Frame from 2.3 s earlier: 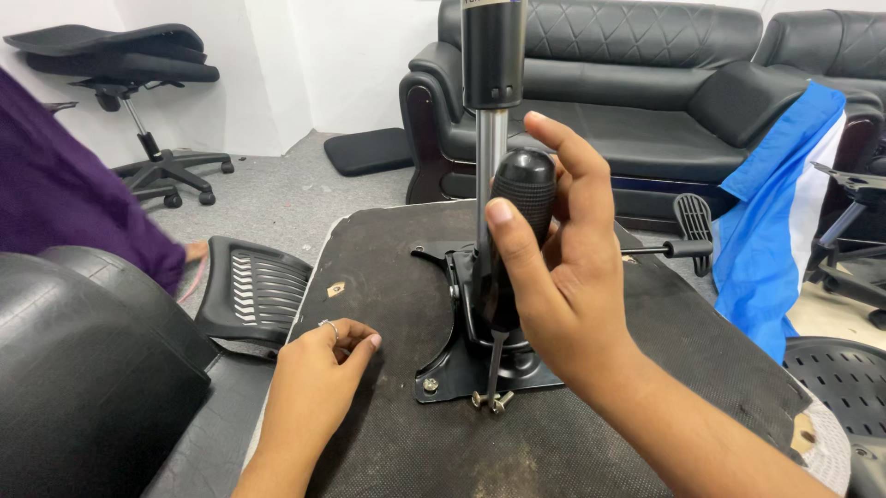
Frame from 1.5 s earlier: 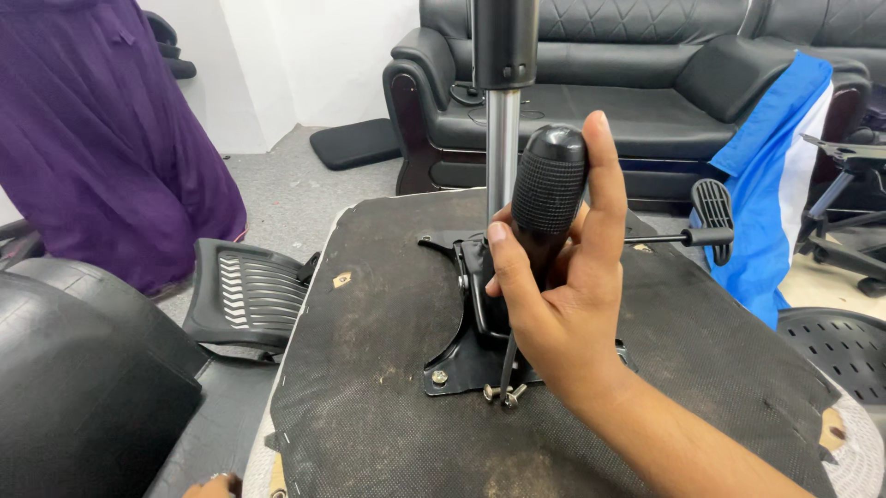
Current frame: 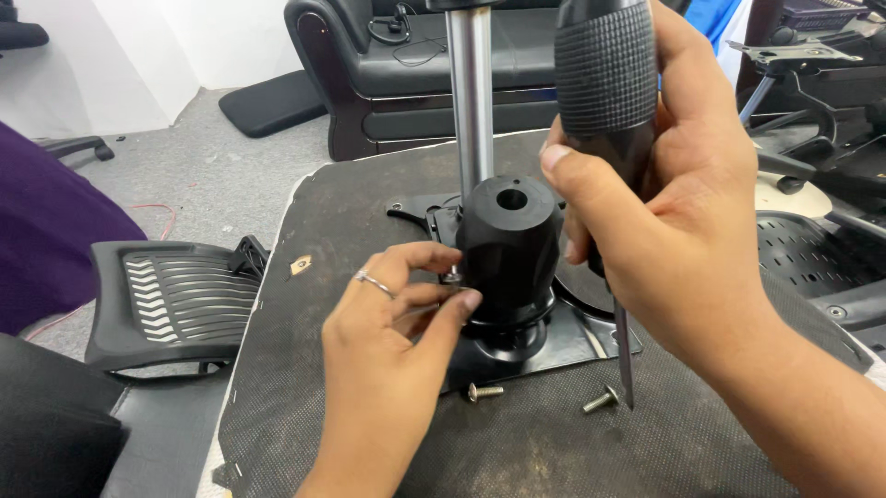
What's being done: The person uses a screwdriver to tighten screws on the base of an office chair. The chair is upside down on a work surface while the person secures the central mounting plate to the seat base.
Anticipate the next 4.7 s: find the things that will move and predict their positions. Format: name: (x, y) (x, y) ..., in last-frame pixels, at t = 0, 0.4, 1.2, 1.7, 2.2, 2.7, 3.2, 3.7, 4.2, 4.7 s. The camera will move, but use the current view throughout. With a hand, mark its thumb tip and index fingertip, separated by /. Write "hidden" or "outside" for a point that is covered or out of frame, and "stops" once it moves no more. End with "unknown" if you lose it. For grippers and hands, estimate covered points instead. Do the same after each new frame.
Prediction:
black-handled screwdriver: (609, 173) (689, 163) (712, 224) (728, 182) (666, 239) (670, 292) (671, 296) (669, 290) stops
silver screw: (453, 274) (567, 294) (619, 309) (602, 295) (603, 296) (595, 302) (600, 307) (607, 303) (614, 299) (621, 302)
left hand: (468, 299)/(451, 259) (578, 308)/(566, 284) (624, 314)/(621, 286) (601, 298)/(610, 288) (607, 295)/(605, 282) (594, 302)/(598, 289) (595, 306)/(602, 298) (598, 316)/(614, 297) (621, 308)/(608, 294) (632, 315)/(621, 297)
right hand: (558, 151)/(611, 6) (624, 152)/(667, 38) (637, 216)/(649, 119) (671, 152)/(697, 62) (630, 270)/(610, 189) (629, 328)/(609, 247) (624, 338)/(606, 253) (622, 335)/(603, 254) (626, 332)/(605, 260) (627, 325)/(609, 259)

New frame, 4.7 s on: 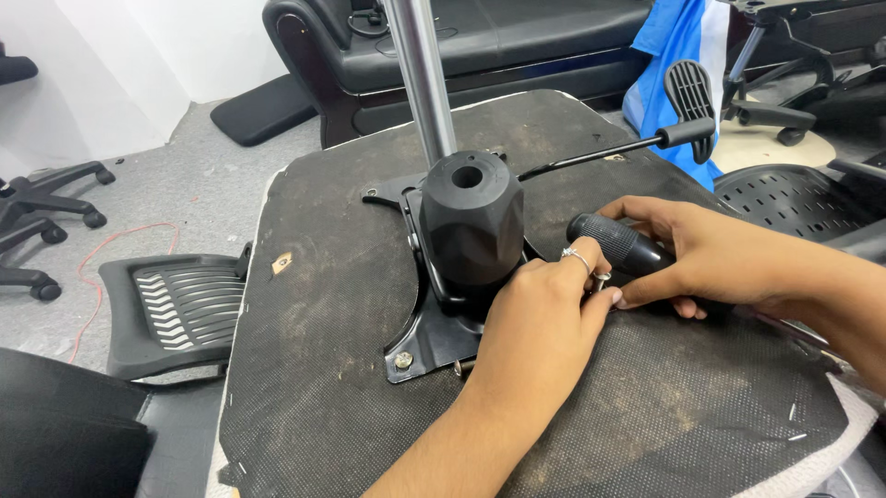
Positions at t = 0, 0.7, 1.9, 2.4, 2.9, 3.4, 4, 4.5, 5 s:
black-handled screwdriver: (656, 263) (670, 244) (764, 143) (744, 153) (756, 154) (765, 153) (768, 153) (761, 170) (712, 292)
left hand: (613, 292)/(600, 275) (615, 291)/(598, 275) (613, 278)/(596, 278) (606, 275)/(602, 271) (614, 284)/(609, 270) (612, 280)/(606, 282) (614, 279)/(604, 283) (618, 283)/(609, 279) (604, 280)/(599, 258)
right hand: (612, 303)/(592, 237) (621, 277)/(612, 211) (770, 57)/(740, 85) (785, 74)/(732, 149) (814, 59)/(748, 131) (817, 49)/(747, 140) (820, 52)/(764, 121) (729, 98)/(767, 54) (624, 278)/(632, 240)

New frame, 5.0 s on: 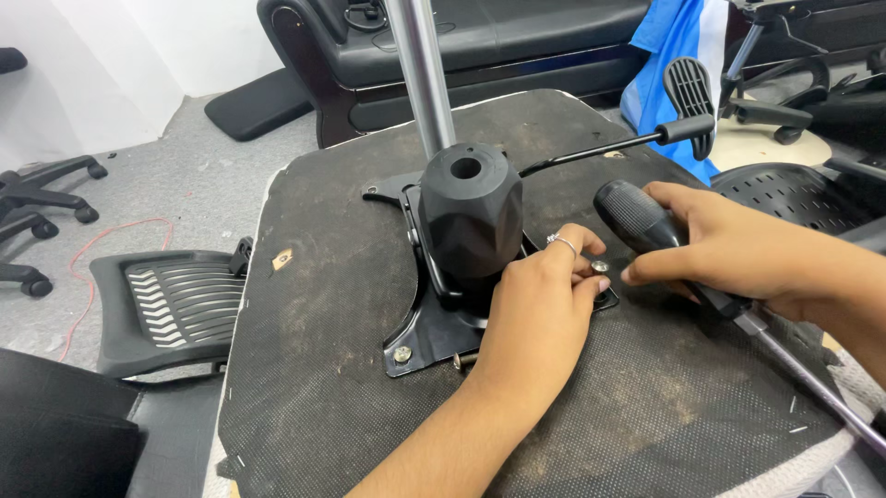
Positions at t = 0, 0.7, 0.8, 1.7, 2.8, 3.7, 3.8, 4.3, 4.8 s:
black-handled screwdriver: (709, 288) (698, 288) (698, 285) (602, 249) (549, 274) (548, 277) (549, 277) (541, 266) (552, 270)
silver screw: (598, 268) (604, 282) (611, 278) (571, 290) (529, 307) (532, 303) stops
left hand: (602, 276)/(597, 254) (541, 243)/(490, 237) (537, 231)/(413, 173) (507, 251)/(409, 184) (384, 392)/(345, 348) (420, 385)/(341, 370) (420, 386)/(340, 372) (412, 386)/(341, 362) (343, 363)/(337, 359)
right hand: (622, 274)/(629, 236) (615, 270)/(624, 235) (616, 263)/(618, 223) (579, 283)/(590, 228) (531, 305)/(513, 238) (531, 304)/(511, 242) (536, 303)/(508, 242) (529, 297)/(502, 233) (533, 302)/(505, 243)

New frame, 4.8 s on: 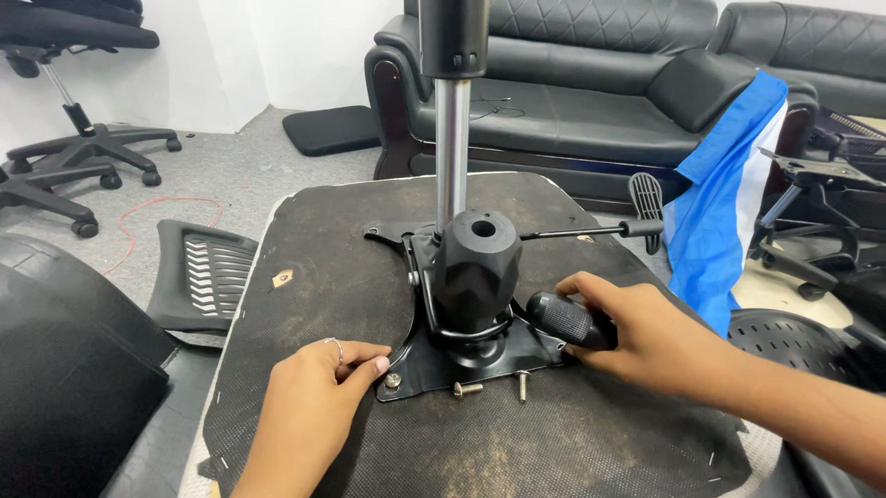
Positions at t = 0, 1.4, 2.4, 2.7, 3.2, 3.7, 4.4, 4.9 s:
black-handled screwdriver: (588, 328) (584, 323) (660, 329) (685, 246) (687, 190) (675, 192) (668, 203) (646, 201)
silver screw: (563, 347) (562, 351) (573, 344) (577, 342) (575, 334) stops
left hand: (389, 357)/(381, 353) (384, 353)/(379, 359) (595, 360)/(586, 329) (588, 342)/(582, 335) (580, 338)/(573, 327) (586, 338)/(575, 330) (586, 332)/(576, 321) (586, 332)/(577, 322)
right hand: (564, 351)/(552, 293) (565, 348)/(545, 285) (592, 319)/(569, 282) (638, 205)/(641, 192) (706, 121)/(733, 72) (684, 138)/(711, 80) (674, 150)/(662, 126) (653, 122)/(646, 120)

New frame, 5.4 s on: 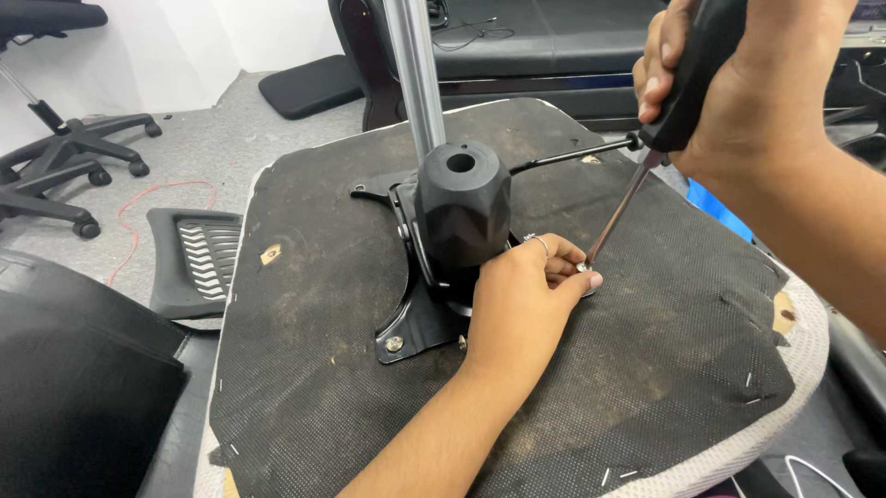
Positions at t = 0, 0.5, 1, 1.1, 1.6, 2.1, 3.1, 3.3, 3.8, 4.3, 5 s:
black-handled screwdriver: (678, 111) (670, 116) (636, 110) (636, 113) (649, 82) (606, 73) (632, 76) (632, 76) (637, 88) (640, 90) (617, 73)
left hand: (598, 278)/(583, 263) (595, 275)/(583, 264) (602, 279)/(580, 265) (596, 275)/(580, 267) (586, 261)/(581, 250) (594, 259)/(584, 258) (597, 261)/(583, 252) (592, 263)/(577, 259) (588, 266)/(583, 257) (597, 270)/(581, 262) (600, 267)/(581, 259)
right hand: outside/(700, 46) outside/(691, 81) outside/(656, 14) outside outside outside (635, 38)/outside (621, 32)/outside (647, 43)/outside (664, 13)/outside (609, 31)/outside

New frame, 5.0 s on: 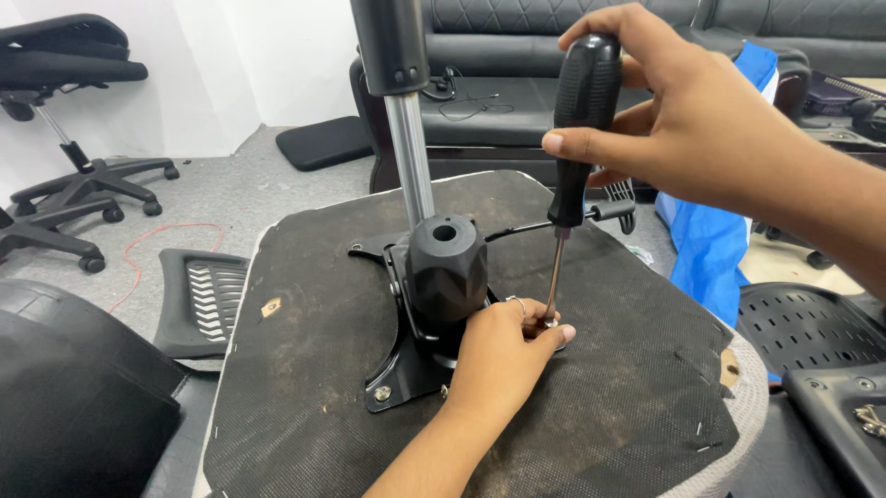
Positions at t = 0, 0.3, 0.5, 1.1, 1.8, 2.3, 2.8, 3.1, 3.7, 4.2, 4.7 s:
right hand: (565, 149)/(573, 60) (575, 117)/(553, 51) (541, 139)/(523, 76) (578, 142)/(527, 76) (597, 161)/(555, 104) (594, 152)/(562, 93) (598, 158)/(556, 101) (576, 179)/(560, 103) (568, 164)/(583, 93) (601, 165)/(574, 102) (543, 152)/(549, 61)

